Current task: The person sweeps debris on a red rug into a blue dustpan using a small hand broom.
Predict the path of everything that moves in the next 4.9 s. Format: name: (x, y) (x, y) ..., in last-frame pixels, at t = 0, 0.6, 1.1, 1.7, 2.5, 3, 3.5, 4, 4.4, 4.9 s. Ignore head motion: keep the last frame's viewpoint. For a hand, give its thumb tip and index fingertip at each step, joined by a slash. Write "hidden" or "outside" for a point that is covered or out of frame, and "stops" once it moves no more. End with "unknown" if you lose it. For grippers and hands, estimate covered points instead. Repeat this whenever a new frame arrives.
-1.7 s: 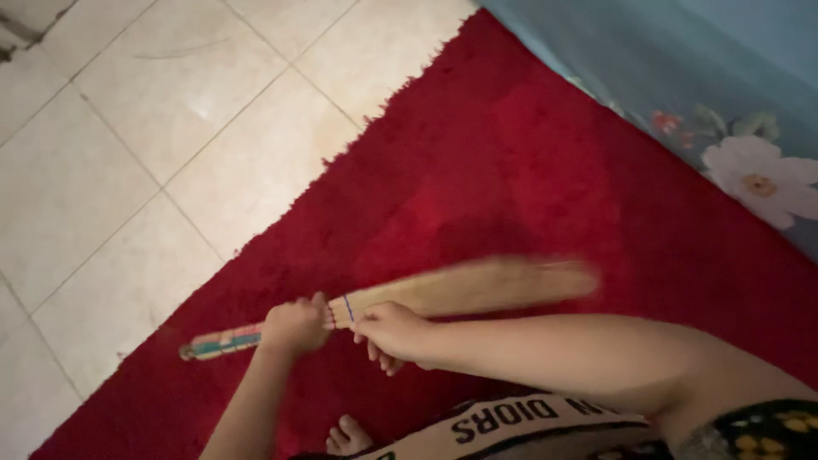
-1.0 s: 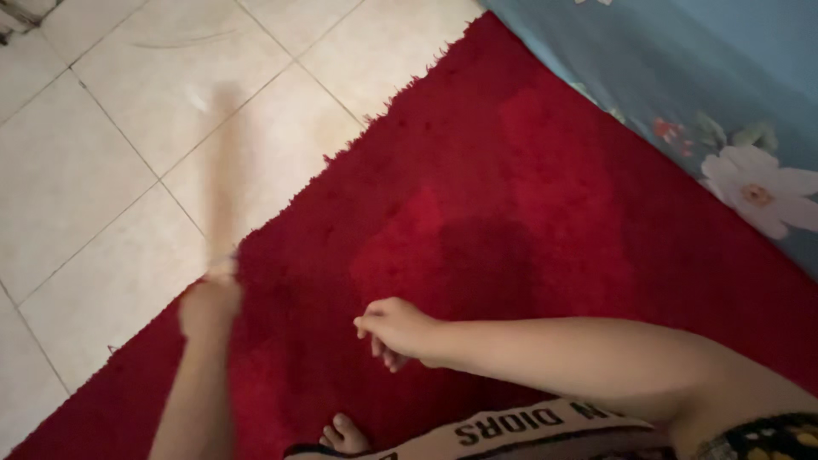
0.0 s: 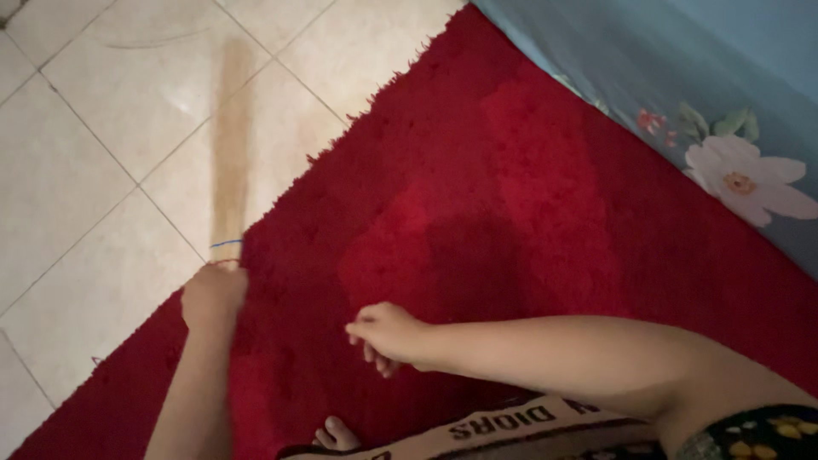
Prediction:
small straw hand broom: (227, 224) (319, 212) (453, 223) (405, 197) (451, 184) (404, 173) (336, 294) outside (296, 378) (308, 386)
left hand: (236, 272)/(225, 275) (317, 268)/(293, 271) (409, 264)/(396, 244) (363, 229)/(353, 221) (336, 225)/(330, 218) (328, 213)/(327, 209) (310, 258)/(314, 254) (348, 428)/(341, 432) (316, 450)/(310, 447) outside
right hand: (350, 328)/(355, 346) (351, 270)/(377, 264) (424, 237)/(450, 237) (399, 231)/(412, 216) (417, 182)/(422, 189) (399, 197)/(408, 178) (403, 271)/(377, 252) (361, 427)/(363, 418) (319, 321)/(310, 305) (339, 370)/(315, 357)

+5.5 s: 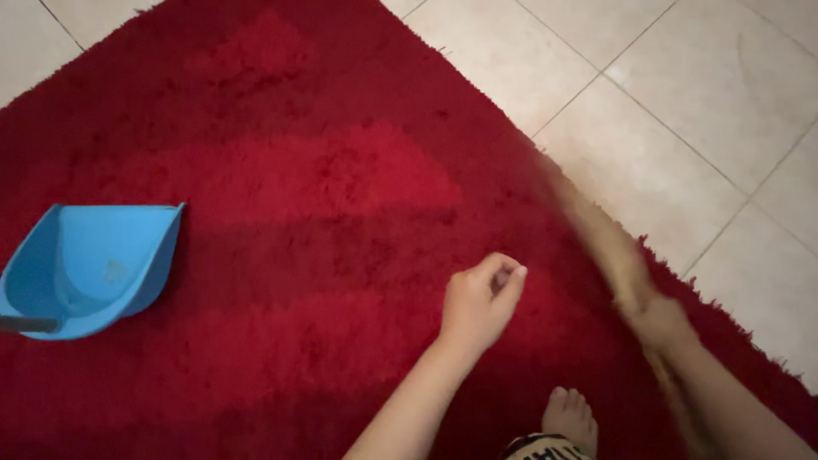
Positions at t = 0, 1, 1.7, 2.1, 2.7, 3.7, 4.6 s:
small straw hand broom: (630, 284) (625, 275) (616, 273) (481, 305) (701, 245) (583, 281) (668, 265)
left hand: (518, 266)/(512, 266) (540, 284)/(535, 284) (511, 268)/(503, 270) (463, 283)/(464, 278) (465, 301)/(460, 306) (465, 297)/(468, 294) (464, 295)/(468, 290)
right hand: (616, 295)/(634, 295) (612, 307)/(628, 286) (615, 287)/(598, 266) (508, 354)/(506, 291) (666, 258)/(683, 240) (577, 311)/(585, 272) (643, 268)/(654, 269)

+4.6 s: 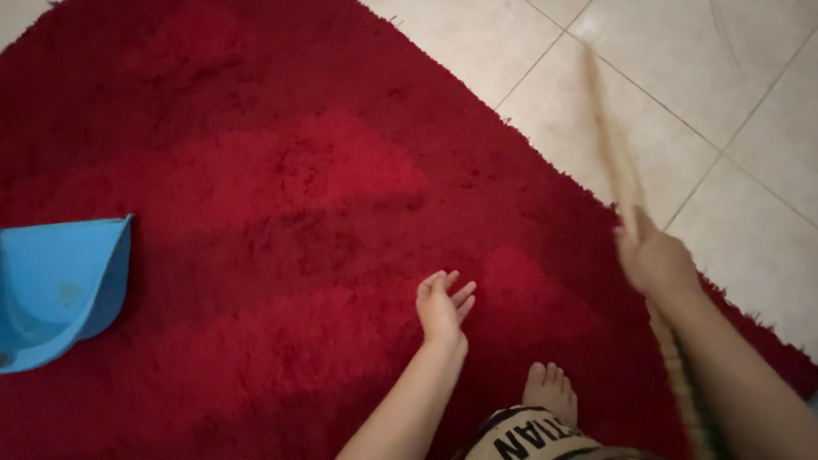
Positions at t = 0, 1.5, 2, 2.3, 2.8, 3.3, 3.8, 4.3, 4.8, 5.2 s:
small straw hand broom: (634, 230) (579, 264) (659, 242) (622, 242) (511, 320) (541, 259) (582, 226) (494, 282) (592, 249) (624, 238)
left hand: (439, 278)/(443, 273) (446, 267)/(448, 269) (441, 266)/(444, 265) (441, 269)/(446, 268) (470, 254)/(480, 260) stops
right hand: (610, 235)/(621, 234) (617, 265)/(625, 245) (638, 254)/(645, 235) (607, 262)/(617, 237) (537, 322)/(526, 306) (555, 281)/(570, 270) (573, 244)/(590, 232) (530, 294)/(522, 274) (594, 257)/(607, 271) (610, 251)/(627, 226)

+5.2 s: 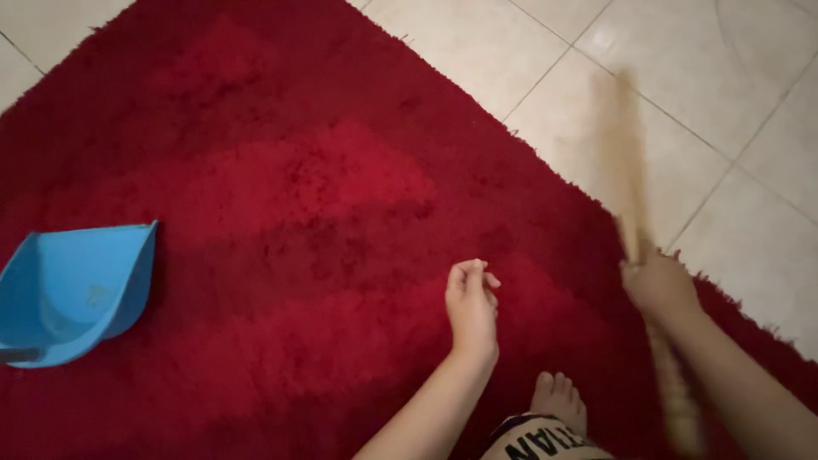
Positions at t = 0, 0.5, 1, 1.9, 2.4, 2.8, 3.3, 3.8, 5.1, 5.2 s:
small straw hand broom: (638, 247) (508, 250) (525, 249) (525, 249) (525, 249) (515, 247) (539, 268) (587, 223) (516, 186) (450, 231)
left hand: (474, 263)/(484, 267) (464, 261)/(469, 263) (459, 263)/(468, 266) (452, 268)/(458, 269) (459, 264)/(466, 265) (464, 254)/(472, 256) (472, 254)/(480, 259) (473, 262)/(481, 265) (442, 258)/(441, 263) (442, 254)/(439, 257)
right hand: (624, 261)/(642, 235) (515, 241)/(514, 213) (496, 136)/(497, 131) (525, 114)/(524, 114) (587, 127)/(583, 124) (526, 291)/(529, 237) (548, 291)/(548, 282) (586, 241)/(603, 255) (521, 211)/(532, 171) (474, 261)/(470, 230)

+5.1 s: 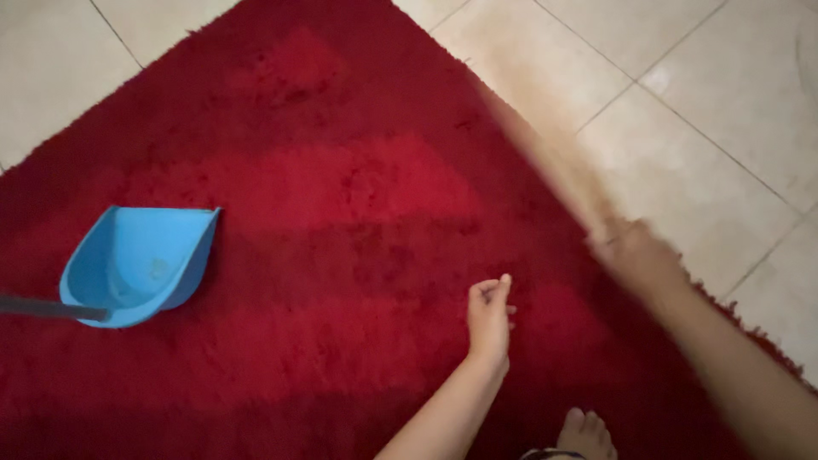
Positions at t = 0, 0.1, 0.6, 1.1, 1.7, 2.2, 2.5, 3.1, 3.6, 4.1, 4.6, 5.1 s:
small straw hand broom: (594, 215) (521, 250) (419, 293) (429, 288) (594, 196) (554, 188) (592, 148) (435, 216) (469, 155) (371, 208) (211, 208) (470, 206)
left hand: (502, 275)/(500, 280) (503, 271)/(498, 274) (401, 275)/(387, 281) (397, 276)/(367, 291) (414, 265)/(381, 277) (417, 263)/(381, 272) (421, 263)/(388, 269) (420, 258)/(391, 264) (470, 256)/(478, 261) (425, 266)/(436, 268) (278, 274)/(297, 277) (424, 261)/(433, 278)
right hand: (589, 241)/(606, 202) (533, 283)/(531, 252) (503, 349)/(486, 314) (509, 324)/(509, 310) (606, 268)/(617, 247) (584, 251)/(592, 228) (575, 231)/(580, 211) (500, 268)/(502, 263) (500, 233)/(518, 193) (452, 279)/(442, 251) (491, 304)/(483, 285) (485, 316)/(474, 297)

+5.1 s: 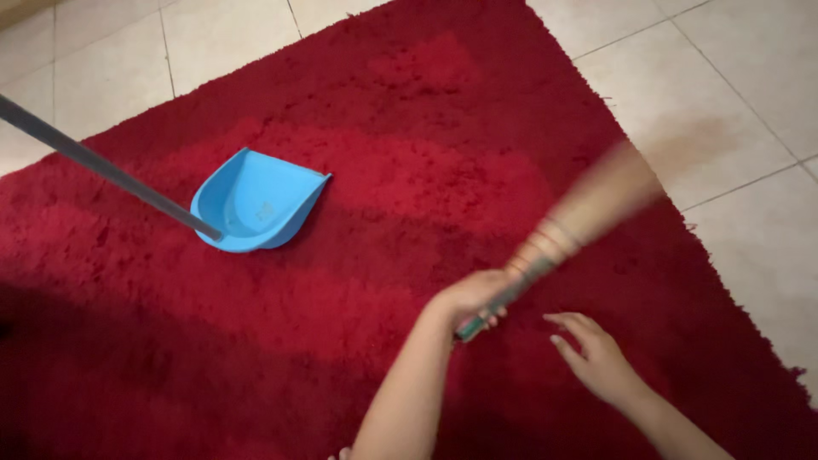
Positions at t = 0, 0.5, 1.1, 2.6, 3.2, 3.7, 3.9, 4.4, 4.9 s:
small straw hand broom: (575, 221) (446, 167) (414, 199) (452, 93) (435, 81) (353, 115) (381, 108) (379, 102) (486, 85)
left hand: (506, 267)/(509, 287) (445, 222)/(456, 244) (481, 257)/(472, 248) (486, 344)/(430, 295) stops
right hand: (556, 337)/(548, 316) (569, 350)/(562, 330) (491, 263)/(486, 219) (486, 151)/(493, 127) (464, 139)/(459, 137) (411, 163)/(399, 174) (416, 157)/(407, 171) (409, 171)/(398, 186) (504, 151)/(503, 147)

